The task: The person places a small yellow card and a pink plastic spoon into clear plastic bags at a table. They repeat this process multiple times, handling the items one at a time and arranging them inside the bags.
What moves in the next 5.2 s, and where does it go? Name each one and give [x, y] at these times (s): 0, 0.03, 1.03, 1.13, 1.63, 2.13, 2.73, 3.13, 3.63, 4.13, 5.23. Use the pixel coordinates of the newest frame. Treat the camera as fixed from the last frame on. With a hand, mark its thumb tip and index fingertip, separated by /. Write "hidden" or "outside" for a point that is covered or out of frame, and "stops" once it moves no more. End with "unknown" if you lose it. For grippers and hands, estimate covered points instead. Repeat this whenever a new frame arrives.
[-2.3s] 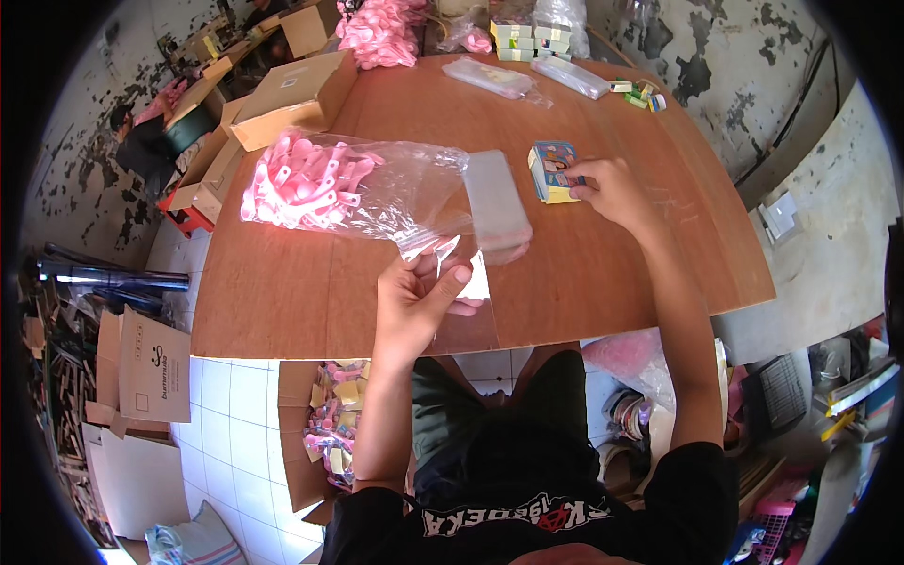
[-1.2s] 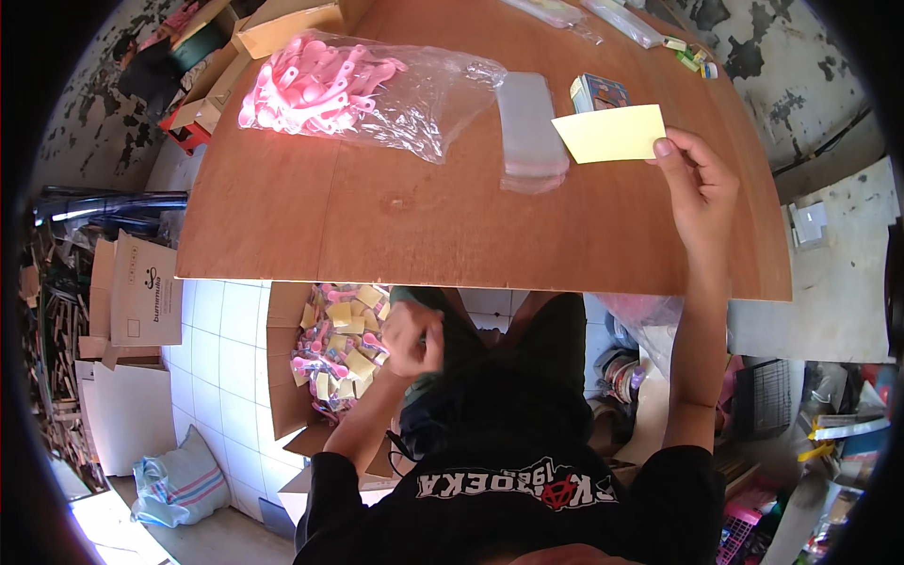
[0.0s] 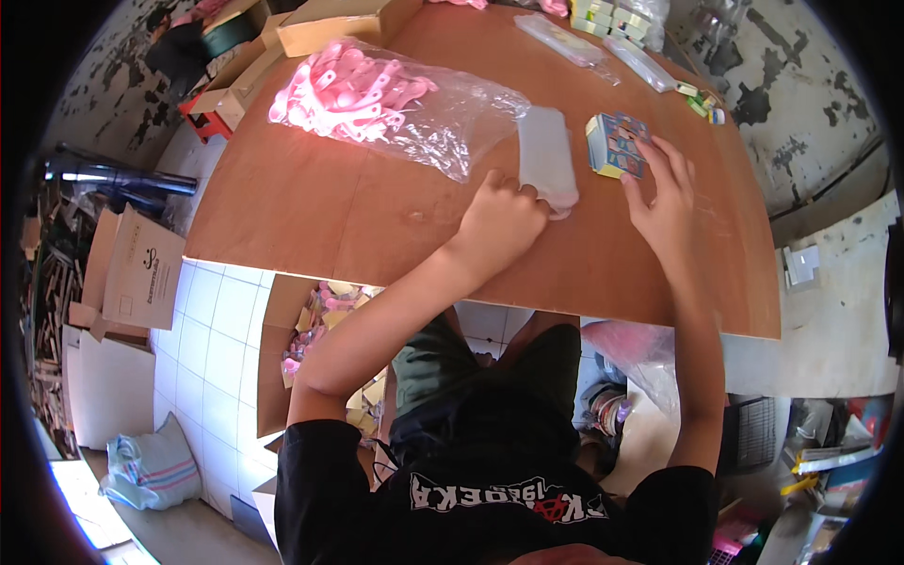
yellow card with blue printed front: [624, 144] [622, 143] [620, 136] [620, 136] [617, 140] [629, 144] [576, 196] [576, 192] [547, 239] [543, 249] [399, 243]
clear plastic bag: [547, 162] [546, 161] [540, 197] [539, 200] [533, 198] [523, 204] [533, 233] [547, 194] [531, 235] [508, 235] [429, 256]
left hand: [523, 217]/[526, 213] [522, 215]/[525, 212] [529, 195]/[529, 186] [536, 183]/[537, 171] [533, 169]/[535, 154] [517, 170]/[508, 140] [549, 222]/[553, 168] [569, 314]/[578, 258] [523, 226]/[535, 198] [559, 257]/[564, 221] [387, 217]/[405, 208]
right hand: [636, 163]/[639, 142] [631, 166]/[635, 142] [552, 193]/[557, 193] [560, 184]/[561, 183] [628, 160]/[626, 130] [659, 159]/[659, 148] [624, 179]/[623, 171] [631, 213]/[630, 191] [585, 263]/[609, 233] [577, 264]/[584, 253] [521, 206]/[515, 183]

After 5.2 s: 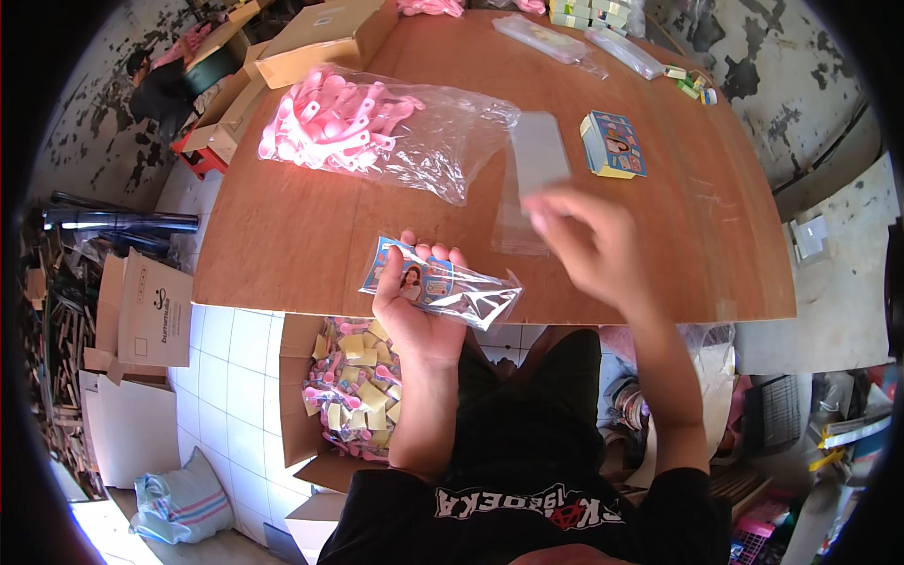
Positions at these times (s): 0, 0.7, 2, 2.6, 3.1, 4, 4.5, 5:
yellow card with blue printed front: [410, 277] [425, 265] [438, 243] [530, 258] [583, 226] [583, 303] [478, 292] [552, 316]
clear plastic bag: [441, 285] [462, 273] [470, 254] [557, 273] [604, 212] [602, 265] [558, 266] [563, 271]
pink plastic spoon: hidden hidden [560, 281] [556, 269] [631, 204] [596, 279] [575, 286] [550, 294]
left hand: [394, 250]/[411, 239] [423, 240]/[441, 224] [417, 219]/[439, 205] [501, 212]/[548, 224] [506, 223]/[537, 210] [599, 235]/[601, 213] [589, 263]/[608, 240] [523, 252]/[523, 226]
right hand: [530, 227]/[521, 204] [460, 124]/[447, 113] [619, 302]/[604, 288] [609, 311]/[603, 244] [661, 169]/[662, 161] [635, 217]/[645, 207] [641, 249]/[643, 241] [736, 199]/[731, 189]

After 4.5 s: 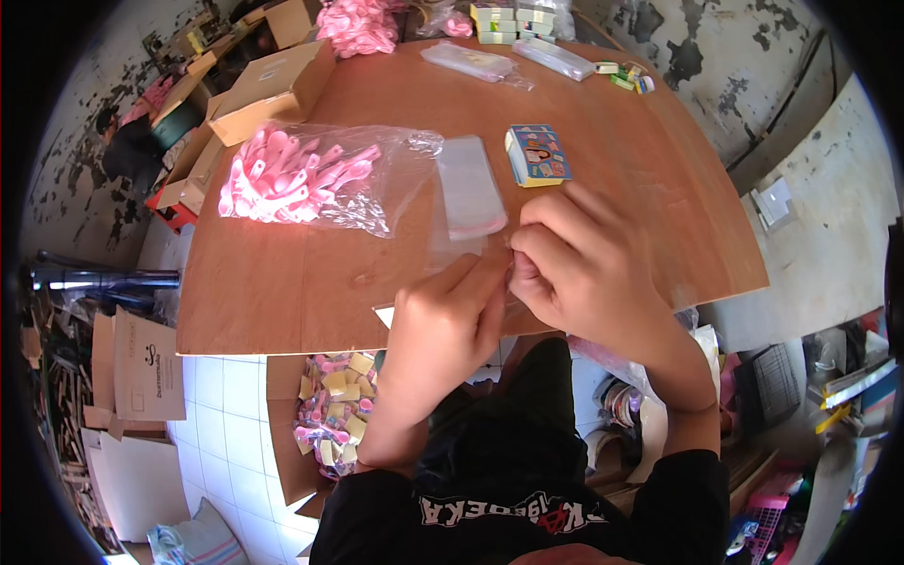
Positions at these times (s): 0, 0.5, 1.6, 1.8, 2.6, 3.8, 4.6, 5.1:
yellow card with blue printed front: [388, 316] [452, 329] [461, 294] [460, 291] [465, 325] [454, 308] hidden hidden
clear plastic bag: [459, 282] [456, 286] [464, 275] [460, 278] [465, 311] [454, 298] hidden hidden
pink plastic spoon: [473, 298] [447, 309] [468, 259] [464, 261] [471, 274] [465, 267] hidden hidden
clear plastic bag: hidden hidden hidden hidden hidden hidden [465, 188] [464, 214]
left hand: [493, 274]/[506, 250] [415, 276]/[413, 253] [472, 277]/[458, 233] [440, 260]/[438, 233] [428, 274]/[437, 263] [421, 270]/[410, 229] [344, 418]/[336, 399] [475, 397]/[486, 376]
right hand: [541, 252]/[536, 244] [672, 180]/[666, 171] [482, 252]/[477, 237] [478, 251]/[475, 241] [503, 266]/[491, 260] [483, 294]/[481, 262] [488, 200]/[489, 197] [477, 227]/[478, 222]

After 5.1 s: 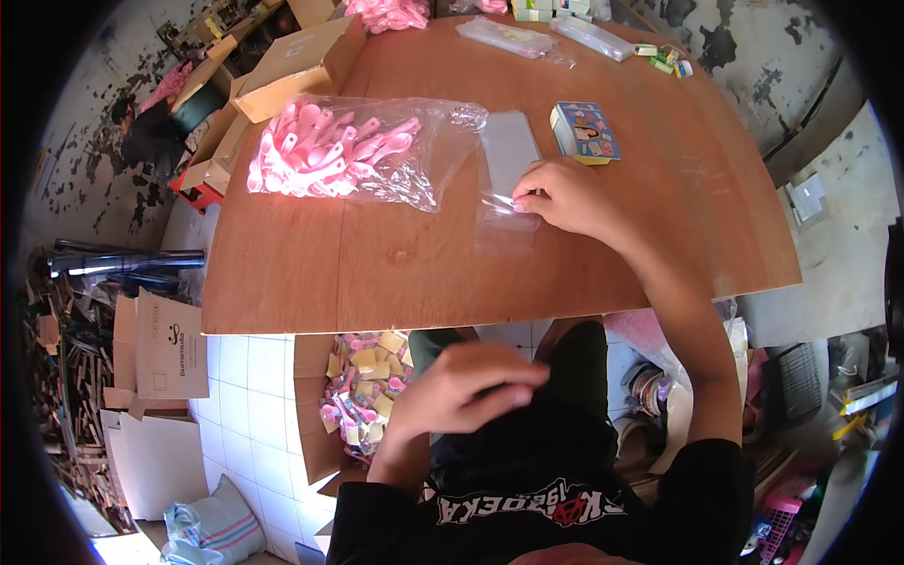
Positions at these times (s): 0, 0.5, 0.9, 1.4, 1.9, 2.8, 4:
clear plastic bag: [508, 191] [512, 262] [489, 246] [499, 266] [505, 260] [494, 243] [491, 276]
yellow card with blue printed front: [588, 130] [588, 130] [585, 126] [562, 174] [512, 249] [511, 250] [484, 276]
left hand: [520, 385]/[533, 363] [510, 275]/[513, 234] [489, 249]/[477, 218] [492, 233]/[498, 226] [521, 257]/[522, 249] [506, 233]/[506, 195] [500, 267]/[491, 226]
right hand: [521, 204]/[522, 199] [549, 266]/[550, 255] [603, 159]/[597, 140] [625, 153]/[619, 145] [559, 222]/[556, 211] [563, 270]/[583, 225] [527, 296]/[535, 292]

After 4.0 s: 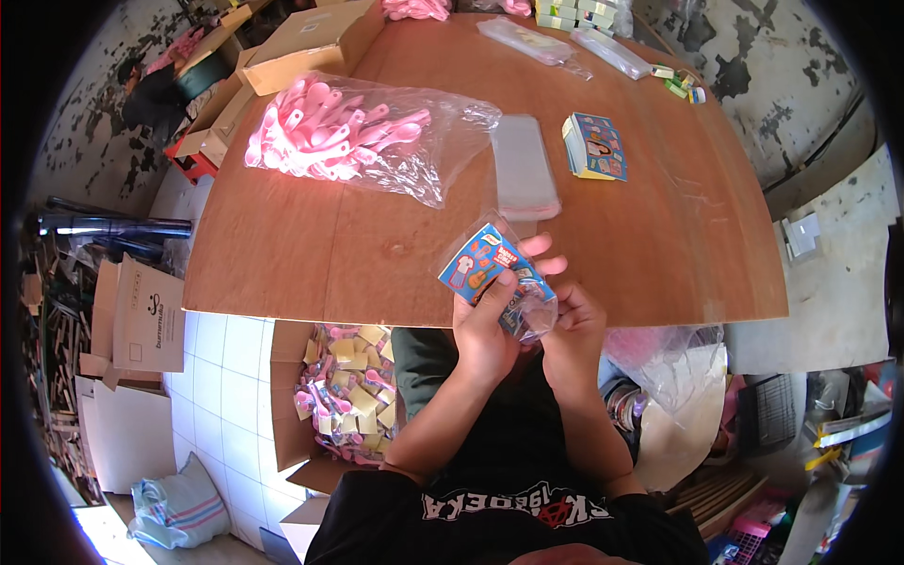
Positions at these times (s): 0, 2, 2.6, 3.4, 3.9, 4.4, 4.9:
clear plastic bag: [497, 278] [405, 284] [382, 267] [444, 255] [448, 253] [453, 255] [649, 177]
yellow card with blue printed front: [497, 278] [366, 275] [337, 267] [402, 247] [412, 247] [417, 254] [590, 216]
pink plastic spoon: hidden [441, 135] [506, 210] [533, 262] [514, 262] [497, 254] [632, 200]
left hand: [508, 271]/[502, 228] [363, 267]/[372, 247] [318, 255]/[333, 235] [370, 237]/[398, 213] [399, 232]/[420, 211] [442, 238]/[430, 218] [449, 238]/[449, 216]
right hand: [529, 302]/[536, 299] [441, 173]/[441, 164] [534, 228]/[531, 221] [565, 278]/[570, 266] [548, 283]/[553, 263] [551, 277]/[539, 239] [683, 134]/[685, 123]

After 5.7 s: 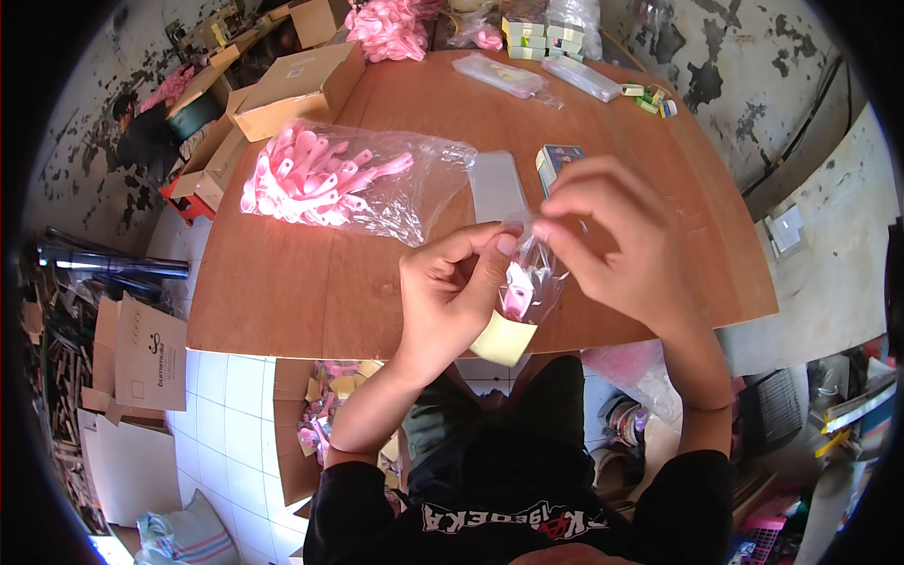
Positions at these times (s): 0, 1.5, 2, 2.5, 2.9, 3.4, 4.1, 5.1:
clear plastic bag: [516, 294] [520, 304] [493, 284] [501, 286] [497, 308] [486, 312] hidden hidden
yellow card with blue printed front: [501, 338] [506, 337] [499, 300] [501, 303] [496, 322] [487, 329] hidden hidden
pink plastic spoon: [517, 294] [510, 305] [502, 285] [496, 269] [490, 277] [484, 283] hidden hidden
clear plastic bag: hidden hidden hidden [486, 204] [486, 204] [486, 204] [503, 207] [511, 216]
left hand: [506, 241]/[516, 232] [499, 261]/[507, 245] [500, 275]/[495, 238] [478, 257]/[486, 242] [463, 271]/[478, 262] [475, 310]/[471, 273] [386, 472]/[395, 450] [374, 449]/[436, 402]
right hand: [550, 221]/[559, 209] [654, 212]/[650, 182] [505, 267]/[498, 259] [521, 251]/[511, 239] [534, 269]/[519, 267] [518, 298]/[512, 278] [509, 245]/[516, 232] [512, 262]/[514, 255]

